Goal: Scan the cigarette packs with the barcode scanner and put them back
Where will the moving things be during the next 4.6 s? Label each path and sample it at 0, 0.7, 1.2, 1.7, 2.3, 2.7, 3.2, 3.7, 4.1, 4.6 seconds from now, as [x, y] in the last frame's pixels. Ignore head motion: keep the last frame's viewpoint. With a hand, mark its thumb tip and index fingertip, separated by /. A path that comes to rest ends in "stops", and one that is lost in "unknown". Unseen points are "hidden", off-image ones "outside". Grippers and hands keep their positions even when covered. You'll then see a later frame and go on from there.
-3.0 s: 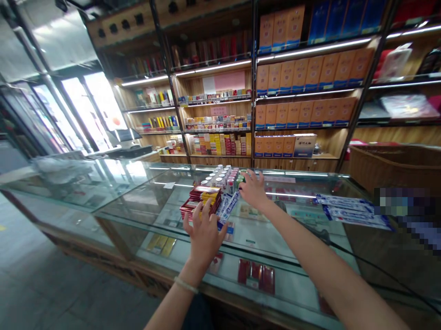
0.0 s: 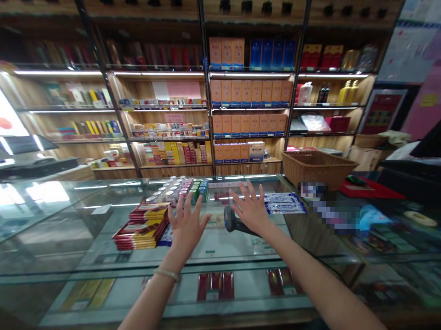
long blue and white packet: [280, 196] [280, 196] [280, 196] [280, 196] [280, 196] [280, 196] [283, 194] [282, 194] [269, 195] [242, 192]
left hand: [207, 213]/[201, 197] [245, 200]/[239, 185] [261, 200]/[258, 186] [271, 201]/[269, 189] [269, 206]/[268, 200] [268, 206]/[269, 204] [267, 206]/[268, 203] [264, 201]/[266, 201] [251, 193]/[251, 194] [224, 191]/[225, 191]
right hand: [232, 206]/[229, 192] [273, 201]/[271, 188] [291, 201]/[290, 188] [295, 199]/[294, 189] [297, 205]/[293, 198] [297, 206]/[294, 201] [299, 205]/[297, 203] [299, 200]/[298, 199] [285, 193]/[285, 194] [258, 188]/[257, 191]

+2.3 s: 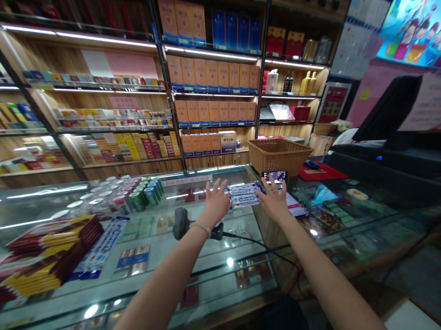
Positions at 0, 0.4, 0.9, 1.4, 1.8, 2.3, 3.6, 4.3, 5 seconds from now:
long blue and white packet: [243, 189] [243, 189] [243, 189] [242, 190] [226, 193] [192, 194] [182, 201] [178, 203] [175, 202]
left hand: [230, 203]/[230, 197] [230, 204]/[230, 201] [228, 204]/[230, 201] [223, 199]/[227, 199] [207, 193]/[208, 194] [171, 195]/[174, 194] [172, 209]/[170, 197] [170, 208]/[170, 200] [167, 207]/[168, 200]
right hand: [259, 199]/[255, 191] [259, 199]/[256, 195] [261, 199]/[259, 197] [260, 194]/[259, 193] [245, 188]/[245, 189] [215, 187]/[215, 189] [204, 193]/[203, 197] [198, 197]/[198, 199] [195, 201]/[195, 194]

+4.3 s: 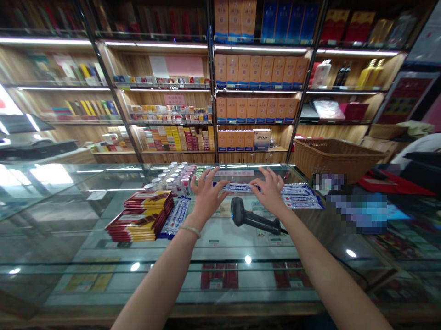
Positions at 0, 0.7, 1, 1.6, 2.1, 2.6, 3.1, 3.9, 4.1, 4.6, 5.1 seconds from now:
black handheld barcode scanner: [251, 218] [251, 218] [251, 218] [251, 218] [251, 218] [251, 218] [251, 218] [248, 214] [251, 210] stops
left hand: [228, 192]/[227, 184] [226, 189]/[226, 184] [227, 190]/[225, 189] [227, 191]/[224, 194] [228, 192]/[228, 183] [226, 190]/[226, 183] [224, 189]/[224, 182] stops
right hand: [252, 186]/[251, 187] [250, 188]/[249, 183] [249, 189]/[250, 187] [252, 186]/[251, 183] [250, 188]/[250, 180] [247, 189]/[246, 177] [237, 231]/[244, 195] [249, 221]/[249, 211] [253, 219]/[252, 208] stops

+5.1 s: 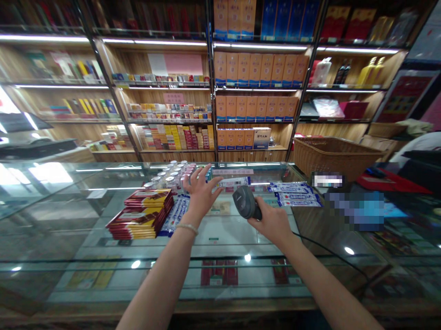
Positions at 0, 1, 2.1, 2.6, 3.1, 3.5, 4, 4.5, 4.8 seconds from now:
black handheld barcode scanner: [251, 207] [246, 216] [250, 218] stops
left hand: [222, 187]/[221, 181] [221, 187]/[220, 180] [223, 188]/[223, 181] [222, 185]/[222, 186] [226, 188]/[224, 180] [224, 187]/[222, 180] [224, 187]/[221, 179] [219, 182]/[214, 174] [218, 180]/[212, 172]
right hand: [251, 215]/[252, 204] [246, 223]/[248, 213] [245, 187]/[243, 181] [245, 185]/[245, 184] [247, 182]/[246, 185] [244, 188]/[247, 179] [246, 186]/[247, 180] [251, 181]/[252, 177] [250, 178]/[252, 173]

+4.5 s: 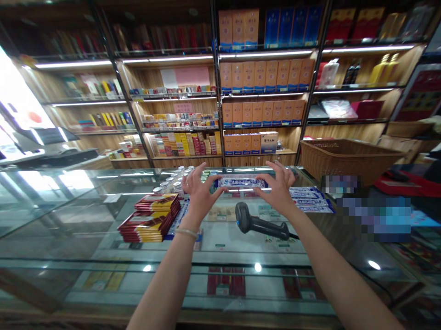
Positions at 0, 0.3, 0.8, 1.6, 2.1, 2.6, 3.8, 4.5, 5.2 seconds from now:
long blue and white packet: [240, 182] [239, 180] [211, 184] [187, 214] [188, 221] [188, 221] [190, 217] stops
left hand: [223, 186]/[219, 179] [222, 184]/[216, 176] [193, 194]/[187, 185] [183, 229]/[173, 228] [191, 237]/[180, 236] [190, 239]/[178, 235] [196, 238]/[183, 217] [205, 225]/[197, 204] [251, 199]/[246, 180]
right hand: [256, 185]/[256, 181] [255, 182]/[256, 177] [230, 183]/[231, 176] [205, 197]/[199, 193] [196, 203]/[193, 204] [194, 206]/[192, 206] [203, 207]/[199, 191] [232, 199]/[229, 183] [279, 194]/[278, 179]

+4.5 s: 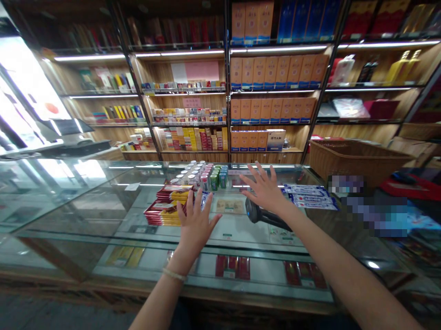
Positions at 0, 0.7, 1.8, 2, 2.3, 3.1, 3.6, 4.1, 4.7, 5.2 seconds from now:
long blue and white packet: [305, 191] [305, 191] [305, 191] [305, 191] [305, 191] [301, 184] [282, 177] [256, 177] [253, 177] [253, 179]
left hand: [218, 213]/[211, 194] [261, 192]/[257, 175] [289, 189]/[289, 175] [288, 189]/[286, 180] [287, 190]/[284, 185] [285, 186]/[284, 180] [266, 181]/[266, 174] [240, 182]/[240, 175] stops
right hand: [243, 191]/[240, 177] [287, 189]/[287, 175] [317, 188]/[316, 176] [315, 188]/[314, 180] [313, 191]/[311, 184] [316, 186]/[316, 183] [298, 179]/[298, 175] [273, 179]/[272, 174] [267, 179]/[266, 175] [264, 181]/[264, 178]

